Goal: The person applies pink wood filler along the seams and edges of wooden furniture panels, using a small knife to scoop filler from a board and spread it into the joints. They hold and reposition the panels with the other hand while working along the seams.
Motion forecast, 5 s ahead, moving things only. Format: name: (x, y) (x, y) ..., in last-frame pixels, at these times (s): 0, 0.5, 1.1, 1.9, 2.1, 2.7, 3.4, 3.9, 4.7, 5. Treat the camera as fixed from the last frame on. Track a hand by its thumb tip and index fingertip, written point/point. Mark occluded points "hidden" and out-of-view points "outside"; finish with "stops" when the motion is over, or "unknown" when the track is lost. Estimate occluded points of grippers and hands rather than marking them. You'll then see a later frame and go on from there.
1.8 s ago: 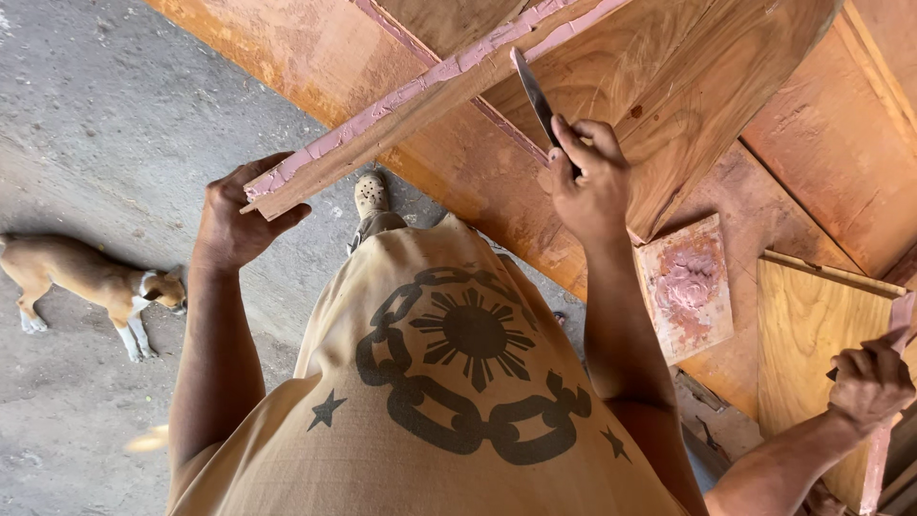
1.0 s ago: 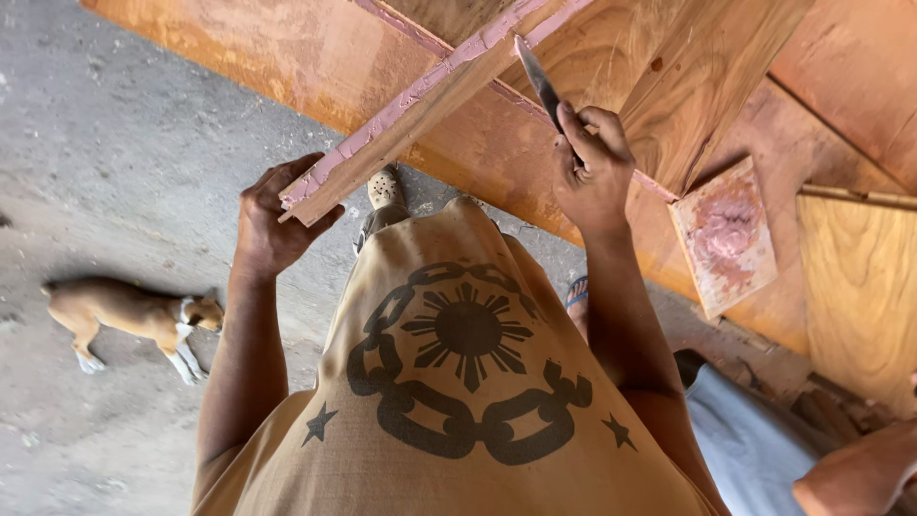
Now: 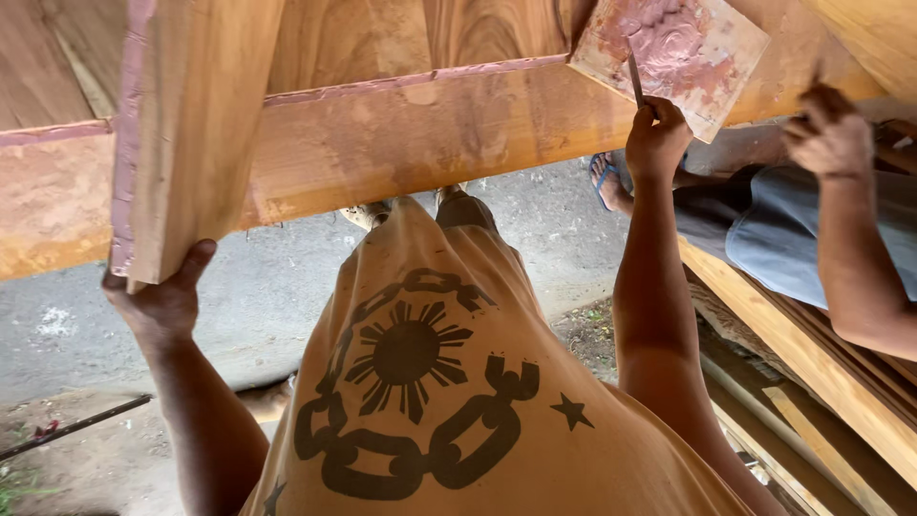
wooden panel with pink filler on its edges: (193, 93) (186, 75) (232, 46) (225, 7) outside (226, 8) (231, 20) (225, 6) (204, 77) (196, 76)
small knife with dark handle: (639, 89) (650, 81) (477, 23) outside outside outside (333, 8) outside (661, 91) (661, 88)
left hand: (210, 248)/(166, 234) (202, 236)/(153, 218) (229, 196)/(174, 181) (228, 190)/(169, 172) (229, 190)/(166, 173) (234, 190)/(176, 173) (235, 187)/(177, 168) (230, 186)/(169, 167) (210, 212)/(173, 206) (209, 216)/(176, 207)
right hand: (652, 92)/(646, 81) (653, 79)/(650, 62) (503, 52)/(490, 32) outside outside outside (374, 9)/outside outside (668, 93)/(670, 69) (670, 83)/(668, 56)

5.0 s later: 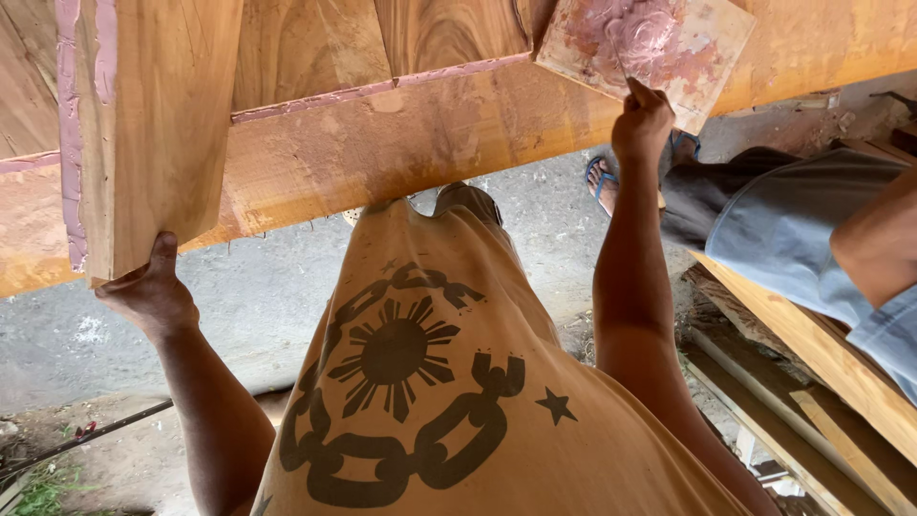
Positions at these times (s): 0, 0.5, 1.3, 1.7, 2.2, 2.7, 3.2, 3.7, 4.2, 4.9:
wooden panel with pink filler on its edges: (148, 100) (162, 124) (189, 28) (185, 17) (165, 2) (164, 1) outside outside outside (174, 40)
small knife with dark handle: (628, 82) (613, 69) (257, 69) (255, 74) (234, 99) (227, 135) (220, 180) (240, 189) (220, 156) (241, 207)
left hand: (170, 235)/(136, 228) (177, 224)/(135, 225) (209, 192)/(144, 179) (213, 190)/(149, 178) (209, 191)/(142, 181) (211, 188)/(141, 176) (213, 183)/(144, 172) (216, 180)/(148, 171) (225, 177)/(156, 166) (230, 189)/(162, 171)
right hand: (636, 76)/(632, 47) (607, 74)/(601, 61) (298, 76)/(268, 62) (287, 82)/(271, 75) (288, 94)/(258, 92) (273, 145)/(237, 134) (278, 180)/(242, 167) (285, 183)/(253, 177) (289, 168)/(244, 161) (294, 220)/(256, 212)

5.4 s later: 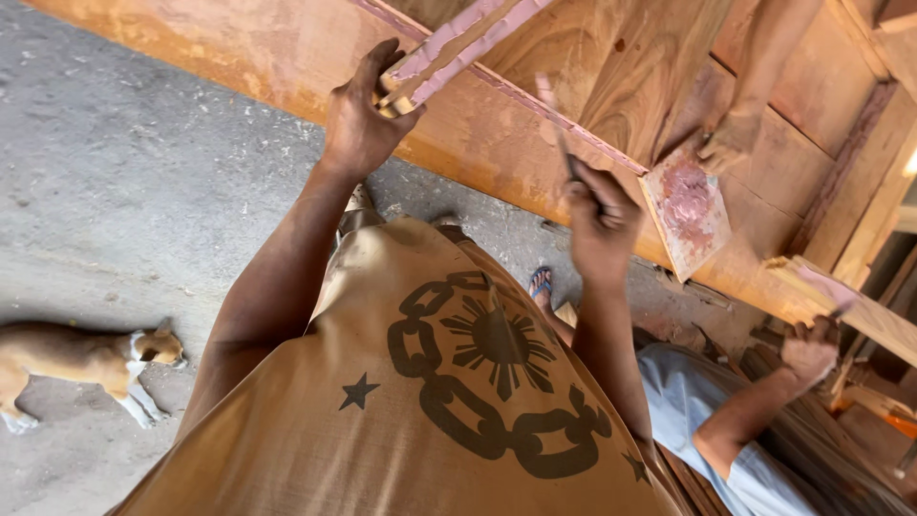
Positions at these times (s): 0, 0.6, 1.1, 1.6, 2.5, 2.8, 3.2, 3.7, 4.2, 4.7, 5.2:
wooden panel with pink filler on its edges: (487, 26) (499, 61) (496, 105) outside outside outside outside outside outside (487, 77) (487, 77)
small knife with dark handle: (563, 143) (611, 202) (619, 215) (631, 203) (593, 229) (593, 217) (567, 209) (593, 210) (634, 257) (655, 260) (675, 241)
left hand: (422, 106)/(394, 39) (433, 148)/(410, 97) (459, 170)/(433, 122) (415, 110)/(411, 48) (360, 99)/(395, 79) (353, 101)/(395, 75) (367, 103)/(404, 83) (431, 137)/(447, 102) (456, 129)/(484, 91) (375, 221)/(370, 200) (339, 296)/(315, 280)
right hand: (573, 186)/(575, 157) (615, 232)/(616, 212) (625, 242)/(624, 225) (634, 223)/(631, 208) (590, 228)/(572, 232) (576, 210)/(552, 216) (569, 192)/(539, 201) (599, 203)/(583, 197) (635, 265)/(630, 258) (657, 267)/(644, 266) (683, 247)/(684, 232)

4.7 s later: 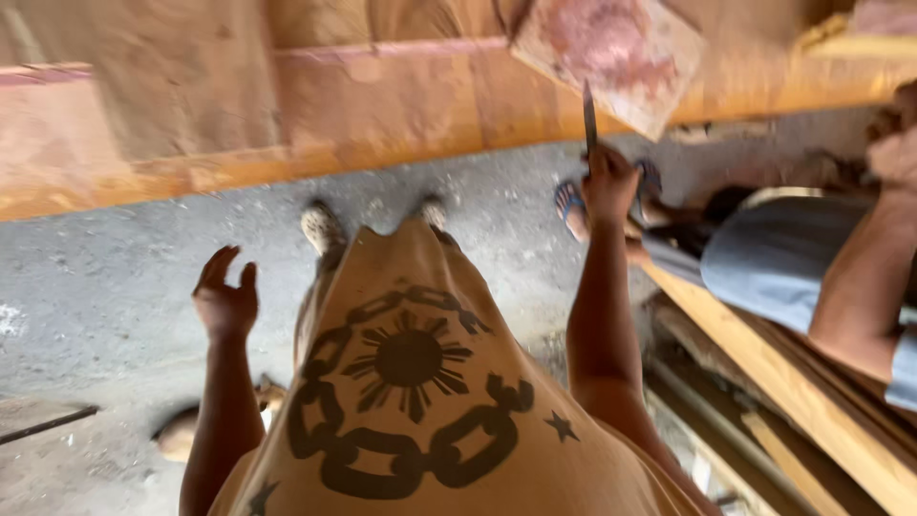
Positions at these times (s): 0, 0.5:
small knife with dark handle: (590, 132) (601, 95)
left hand: (252, 259)/(237, 242) (279, 336)/(261, 329)
right hand: (596, 141)/(583, 147) (614, 97)/(607, 78)

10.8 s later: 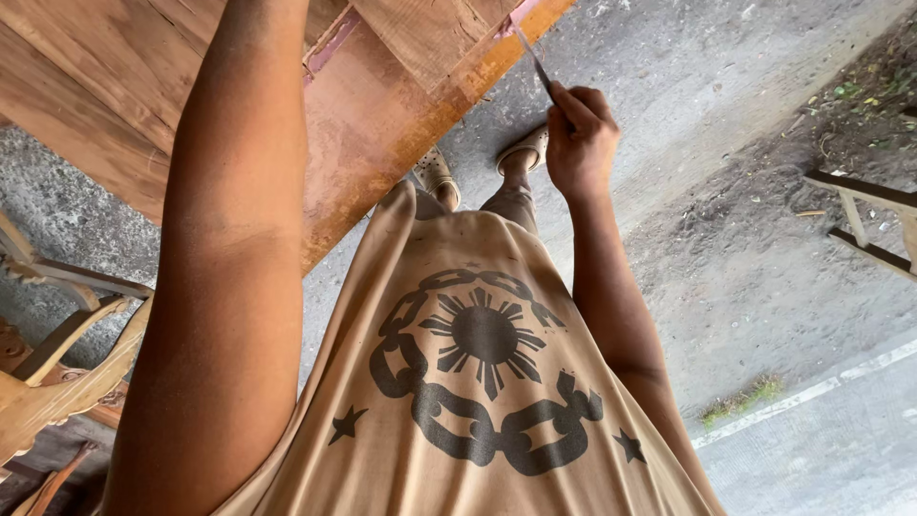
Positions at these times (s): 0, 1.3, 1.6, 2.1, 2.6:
small knife with dark handle: (543, 76) (500, 114) (477, 111) (516, 64) outside
right hand: (554, 105)/(551, 75) (512, 131)/(498, 101) (476, 116)/(467, 93) (490, 63)/(483, 52) outside

